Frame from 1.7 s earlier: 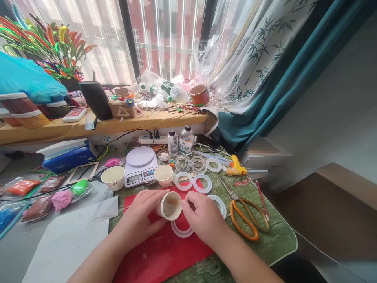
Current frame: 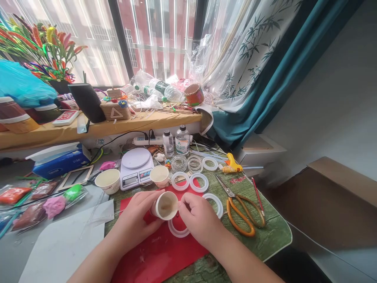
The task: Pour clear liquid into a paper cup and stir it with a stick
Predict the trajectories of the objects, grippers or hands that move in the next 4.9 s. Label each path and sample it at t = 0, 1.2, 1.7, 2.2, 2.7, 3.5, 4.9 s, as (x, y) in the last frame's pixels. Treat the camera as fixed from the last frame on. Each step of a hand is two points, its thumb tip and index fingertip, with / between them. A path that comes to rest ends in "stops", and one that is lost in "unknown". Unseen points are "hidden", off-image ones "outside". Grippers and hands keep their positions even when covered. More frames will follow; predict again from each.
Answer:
wooden stirring stick: (174, 208) (174, 206) (175, 210) (176, 200) (174, 209) (178, 197) (174, 216)
right hand: (180, 204)/(187, 214) (181, 201)/(187, 213) (181, 205)/(188, 217) (186, 196)/(190, 208) (181, 205)/(185, 216) (189, 194)/(194, 205) (178, 210)/(186, 221)

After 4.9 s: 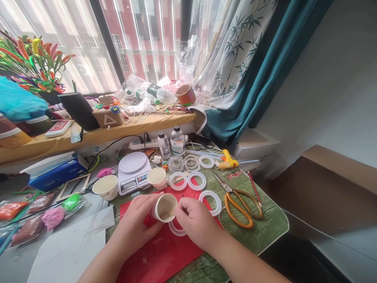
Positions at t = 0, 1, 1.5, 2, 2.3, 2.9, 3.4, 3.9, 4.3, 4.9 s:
wooden stirring stick: (173, 216) (174, 198) (169, 203) (169, 211) (168, 206) (167, 205) (169, 203) (173, 209) (175, 204) (174, 208)
right hand: (176, 209)/(185, 219) (183, 193)/(189, 203) (173, 204)/(183, 214) (173, 208)/(183, 216) (173, 204)/(182, 214) (171, 201)/(181, 211) (175, 203)/(184, 213) (178, 208)/(188, 217) (180, 205)/(189, 213) (180, 205)/(190, 212)

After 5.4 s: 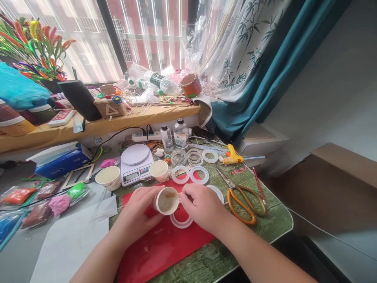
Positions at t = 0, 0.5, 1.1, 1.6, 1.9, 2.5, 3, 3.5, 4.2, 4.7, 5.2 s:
wooden stirring stick: (176, 196) (175, 203) (175, 202) (175, 197) (176, 202) (174, 200) (175, 195) (175, 204) (174, 201) (175, 198) (175, 201)

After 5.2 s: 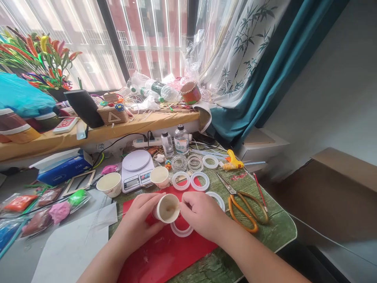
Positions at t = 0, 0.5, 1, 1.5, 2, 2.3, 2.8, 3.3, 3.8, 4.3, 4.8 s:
wooden stirring stick: (176, 208) (173, 212) (176, 210) (173, 209) (173, 201) (173, 208) (174, 204) (175, 202) (175, 202) (172, 209) (174, 199)
right hand: (182, 206)/(192, 213) (178, 209)/(189, 216) (178, 209)/(186, 218) (177, 207)/(186, 214) (178, 203)/(186, 211) (176, 205)/(185, 212) (177, 203)/(185, 211) stops

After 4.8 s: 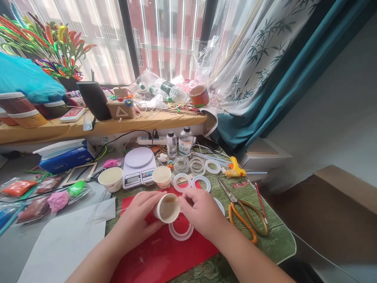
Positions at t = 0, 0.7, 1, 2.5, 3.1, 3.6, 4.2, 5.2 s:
white paper cup: (168, 208) (168, 208) (168, 207) (162, 205) (160, 205) (160, 206) (163, 208) (163, 209)
wooden stirring stick: (176, 200) (173, 214) (175, 200) (171, 198) (169, 204) (169, 201) stops
left hand: (163, 216)/(168, 197) (163, 216)/(168, 197) (163, 216)/(169, 198) (155, 216)/(165, 194) (150, 214)/(162, 194) (146, 220)/(161, 196) (157, 219)/(165, 199) (155, 215)/(162, 197)
right hand: (181, 204)/(189, 212) (178, 209)/(188, 217) (180, 204)/(187, 212) (176, 197)/(186, 208) (174, 204)/(184, 212) (173, 203)/(181, 211) (176, 202)/(184, 211) (176, 201)/(186, 208)

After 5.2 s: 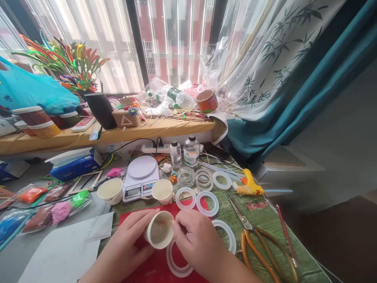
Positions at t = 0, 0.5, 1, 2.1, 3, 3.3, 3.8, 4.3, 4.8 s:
wooden stirring stick: (168, 222) (170, 230) (170, 221) (171, 220) (168, 228) (169, 219) (168, 226) (171, 219) (169, 226)

